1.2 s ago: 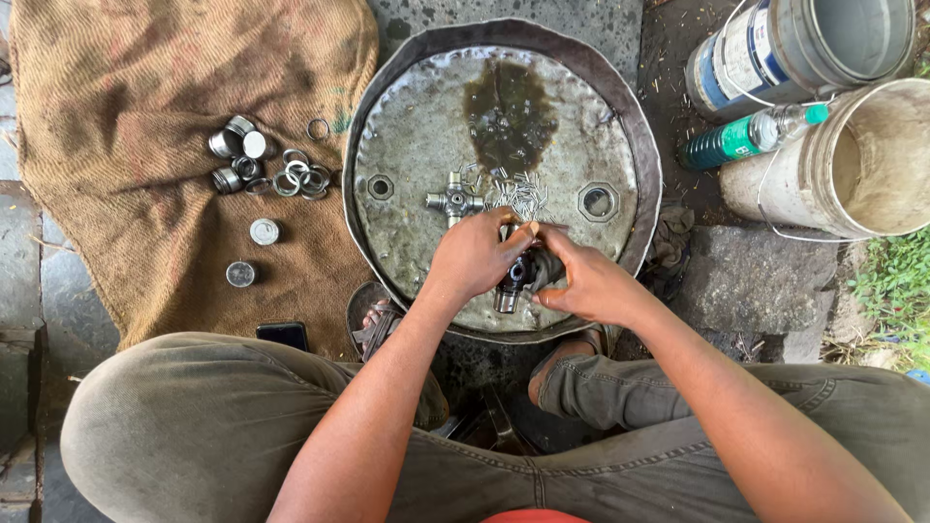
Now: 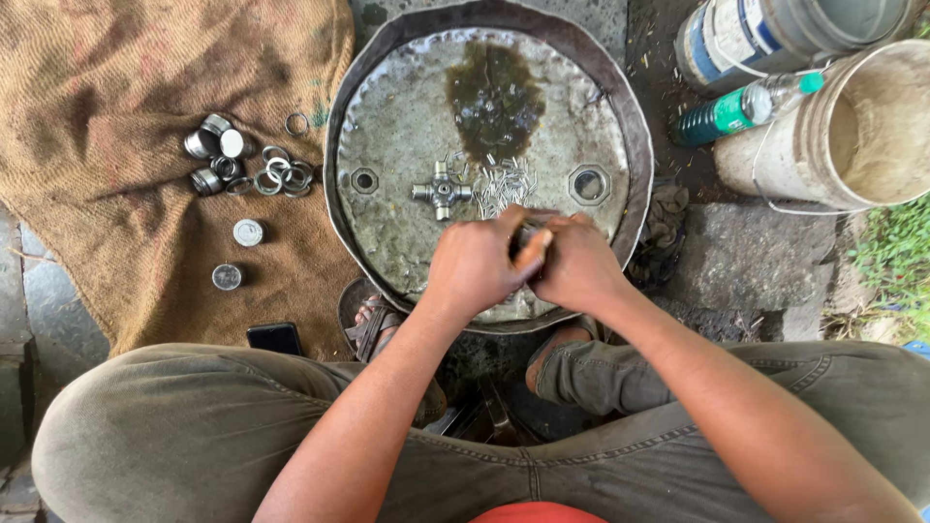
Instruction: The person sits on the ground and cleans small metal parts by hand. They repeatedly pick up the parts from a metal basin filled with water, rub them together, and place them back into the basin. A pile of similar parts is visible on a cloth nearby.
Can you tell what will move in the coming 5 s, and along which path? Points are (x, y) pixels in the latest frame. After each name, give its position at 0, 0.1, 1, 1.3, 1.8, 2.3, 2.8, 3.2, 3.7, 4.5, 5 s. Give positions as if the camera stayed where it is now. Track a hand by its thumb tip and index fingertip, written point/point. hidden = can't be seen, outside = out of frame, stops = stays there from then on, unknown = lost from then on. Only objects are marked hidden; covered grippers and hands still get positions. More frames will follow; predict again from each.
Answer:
metal universal joint cross: (526, 250) (534, 256) (528, 258) (515, 261) (499, 232) (507, 257) (510, 265) (513, 272) (522, 273) (523, 248) (487, 243)
small grey scrubbing rag: hidden hidden hidden hidden (552, 240) (534, 271) hidden hidden hidden (533, 278) (574, 224)
left hand: (541, 237)/(517, 221) (555, 255)/(527, 235) (551, 240)/(516, 241) (522, 207)/(497, 242) (479, 193)/(491, 211) (487, 191)/(487, 220) (551, 236)/(530, 222) (512, 212)/(494, 214) (533, 226)/(508, 216) (510, 200)/(497, 201) (495, 198)/(468, 237)
right hand: (535, 275)/(538, 253) (530, 293)/(539, 278) (539, 288)/(545, 275) (544, 273)/(544, 245) (523, 256)/(516, 225) (542, 263)/(514, 218) (524, 311)/(538, 296) (543, 273)/(543, 262) (534, 285)/(543, 275) (510, 296)/(517, 291) (540, 257)/(550, 224)

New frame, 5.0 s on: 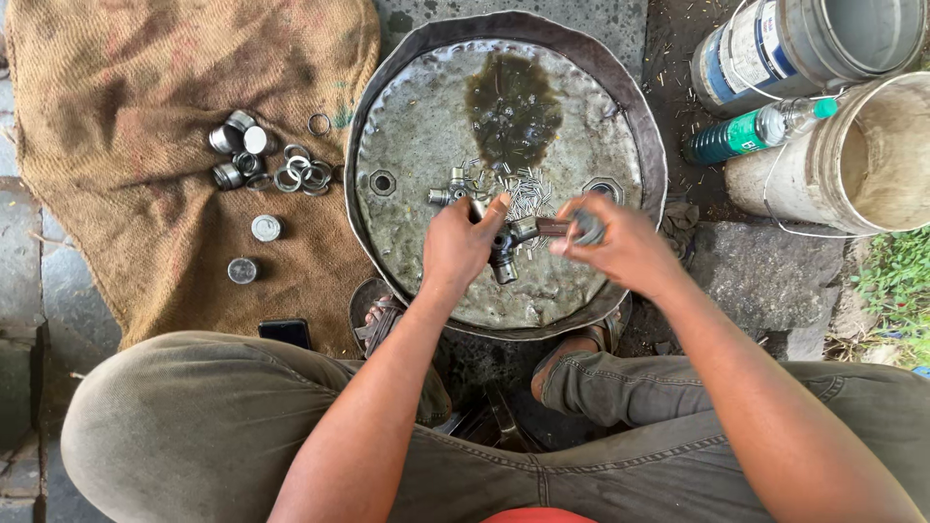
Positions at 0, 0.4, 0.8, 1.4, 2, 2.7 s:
metal universal joint cross: (498, 243) (522, 265) (541, 269) (537, 268) (484, 248) (471, 255)
small grey scrubbing rag: (586, 227) hidden hidden hidden (542, 175) (500, 150)
left hand: (508, 199)/(480, 236) (541, 232)/(504, 249) (567, 263)/(523, 267) (566, 261)/(521, 264) (467, 216)/(478, 238) (460, 233)/(456, 242)
right hand: (551, 258)/(562, 226) (553, 281)/(561, 265) (544, 308)/(561, 299) (541, 314)/(550, 308) (535, 192)/(537, 165) (513, 143)/(503, 125)

